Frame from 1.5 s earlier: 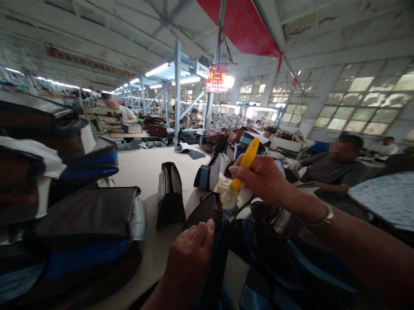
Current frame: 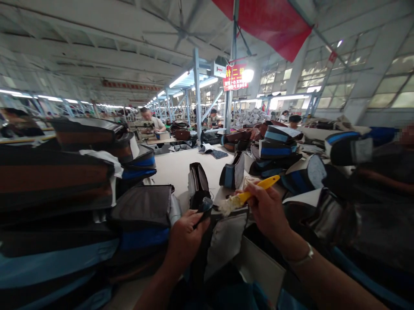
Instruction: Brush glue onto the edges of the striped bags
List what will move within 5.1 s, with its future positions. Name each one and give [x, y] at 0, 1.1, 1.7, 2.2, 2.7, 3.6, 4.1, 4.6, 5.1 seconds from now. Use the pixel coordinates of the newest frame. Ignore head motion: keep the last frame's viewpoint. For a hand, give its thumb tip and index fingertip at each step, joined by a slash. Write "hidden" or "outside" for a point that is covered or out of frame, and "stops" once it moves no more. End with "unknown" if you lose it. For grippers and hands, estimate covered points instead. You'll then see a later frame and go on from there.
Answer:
yellow-handled glue brush: [248, 195] [263, 207] [250, 219] [254, 223] [285, 214] [237, 200] [236, 184] [257, 179] [246, 187]
blue-striped bag with gray lining: [219, 241] [218, 241] [205, 250] [210, 251] [257, 280] [215, 238] [232, 243] [232, 248] [232, 249]
left hand: [208, 218]/[214, 220] [195, 183]/[198, 182] [252, 309]/[241, 276] [253, 291]/[255, 278] [223, 283]/[229, 266] [207, 222]/[208, 213] [228, 224]/[228, 210] [228, 229]/[226, 217] [229, 230]/[233, 225]
right hand: [248, 187]/[249, 193] [259, 190]/[260, 197] [253, 212]/[253, 217] [259, 219]/[262, 229] [287, 203]/[292, 208] [240, 192]/[243, 197] [229, 180]/[236, 186] [243, 184]/[247, 192] [238, 187]/[244, 194]

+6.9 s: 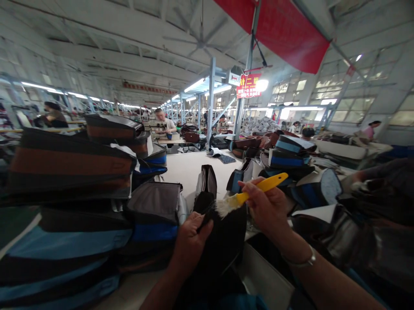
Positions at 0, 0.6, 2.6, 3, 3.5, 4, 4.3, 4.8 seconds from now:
yellow-handled glue brush: [251, 192] [262, 181] hidden [266, 200] [264, 206] [273, 200] [258, 182] [248, 186]
blue-striped bag with gray lining: [219, 241] [221, 233] [228, 169] stops
black bag with blue stripe: [206, 183] [206, 183] [214, 188] [215, 197] [221, 209] [222, 214] [227, 215] [226, 216]
left hand: [212, 220]/[214, 229] [211, 223]/[209, 218] [205, 203]/[199, 194] [211, 203]/[211, 206] [218, 219]/[219, 224] [222, 213]/[226, 206] [228, 216]/[231, 208] [227, 218]/[232, 211]
right hand: [244, 186]/[243, 194] [254, 181]/[251, 185] unknown

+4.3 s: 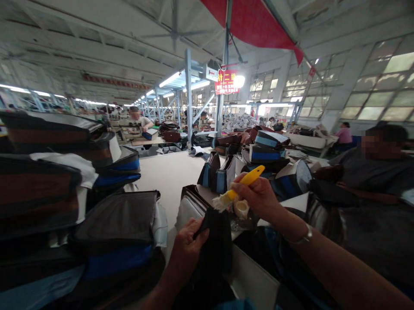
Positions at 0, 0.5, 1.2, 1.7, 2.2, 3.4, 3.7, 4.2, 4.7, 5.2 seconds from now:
yellow-handled glue brush: [238, 188] [228, 193] [242, 190] [225, 201] [231, 236] [200, 203] [202, 201] [240, 201] [237, 213] [276, 203]
black bag with blue stripe: [206, 231] [205, 233] [205, 233] [210, 239] [199, 258] [197, 273] [198, 267] [208, 251] [211, 247] [202, 253]
left hand: [208, 230]/[213, 218] [208, 233]/[214, 223] [211, 241]/[219, 229] [222, 251]/[230, 241] [182, 226]/[185, 218] [184, 234]/[187, 218] [182, 230]/[184, 217] [186, 192]/[186, 187] [252, 309]/[243, 270] [199, 243]/[202, 245]
right hand: [233, 185]/[232, 190] [220, 199]/[224, 204] [232, 194]/[236, 202] [227, 207]/[236, 212] [237, 216]/[236, 225] [197, 200]/[198, 208] [201, 199]/[200, 204] [245, 193]/[245, 199] [243, 209]/[242, 213] [275, 195]/[275, 200]

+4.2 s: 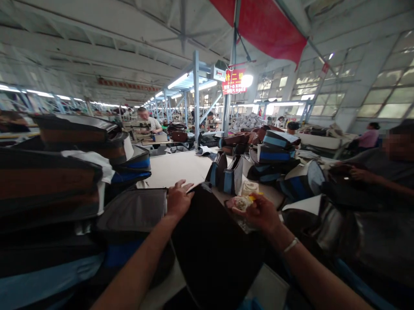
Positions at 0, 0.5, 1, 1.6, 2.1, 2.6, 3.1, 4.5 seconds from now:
yellow-handled glue brush: [248, 200] [245, 211] [286, 203] [234, 198] [247, 207] [245, 213] [247, 206] [212, 202]
black bag with blue stripe: [217, 245] [220, 242] [211, 242] [200, 250] [197, 251] [209, 252] [207, 254] [197, 252]
left hand: [195, 189]/[195, 184] [260, 307]/[251, 268] [209, 237]/[211, 240] [193, 263]/[196, 262] [188, 259]/[192, 255] [202, 280]/[216, 260] [200, 276]/[212, 260] [181, 235]/[186, 223]
right hand: [254, 192]/[253, 198] [251, 208]/[251, 211] [285, 194]/[285, 200] [235, 189]/[235, 195] [241, 204]/[240, 210] [236, 206]/[247, 215] [238, 204]/[245, 214] [207, 196]/[213, 199]

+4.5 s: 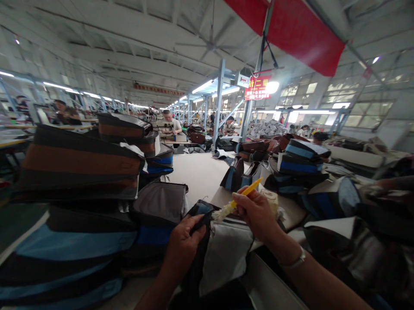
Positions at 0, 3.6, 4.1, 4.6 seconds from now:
yellow-handled glue brush: [237, 200] [346, 216] [270, 203] [272, 216]
black bag with blue stripe: [217, 245] [218, 168] stops
brown-striped bag with patterned lining: [83, 159] hidden [224, 221] [228, 224]
right hand: [233, 193]/[237, 197] [339, 209]/[337, 210] [265, 204]/[269, 207] [269, 214]/[269, 215]

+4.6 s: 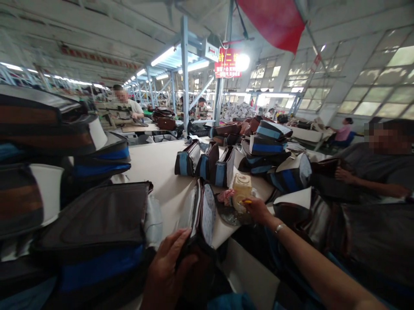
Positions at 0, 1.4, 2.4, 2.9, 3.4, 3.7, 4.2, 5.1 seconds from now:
yellow-handled glue brush: [246, 202] [241, 203] [229, 192] [234, 245] [237, 201] [218, 214] [277, 185] [232, 230]
brown-striped bag with patterned lining: [197, 234] [215, 241] [215, 242] [202, 262] [199, 272] [204, 285] [202, 285] [194, 248]
left hand: [190, 254]/[190, 232] [216, 229]/[221, 223] [220, 248]/[226, 238] [180, 232]/[181, 226] [178, 248]/[184, 250] [188, 246]/[189, 256] [188, 243]/[183, 259] outside/[202, 267]
right hand: [244, 202]/[243, 202] [237, 205]/[239, 210] [227, 199]/[235, 204] [238, 224]/[237, 233] [237, 192]/[239, 198] [216, 212]/[215, 222] [263, 180]/[260, 186] [240, 223]/[243, 233]

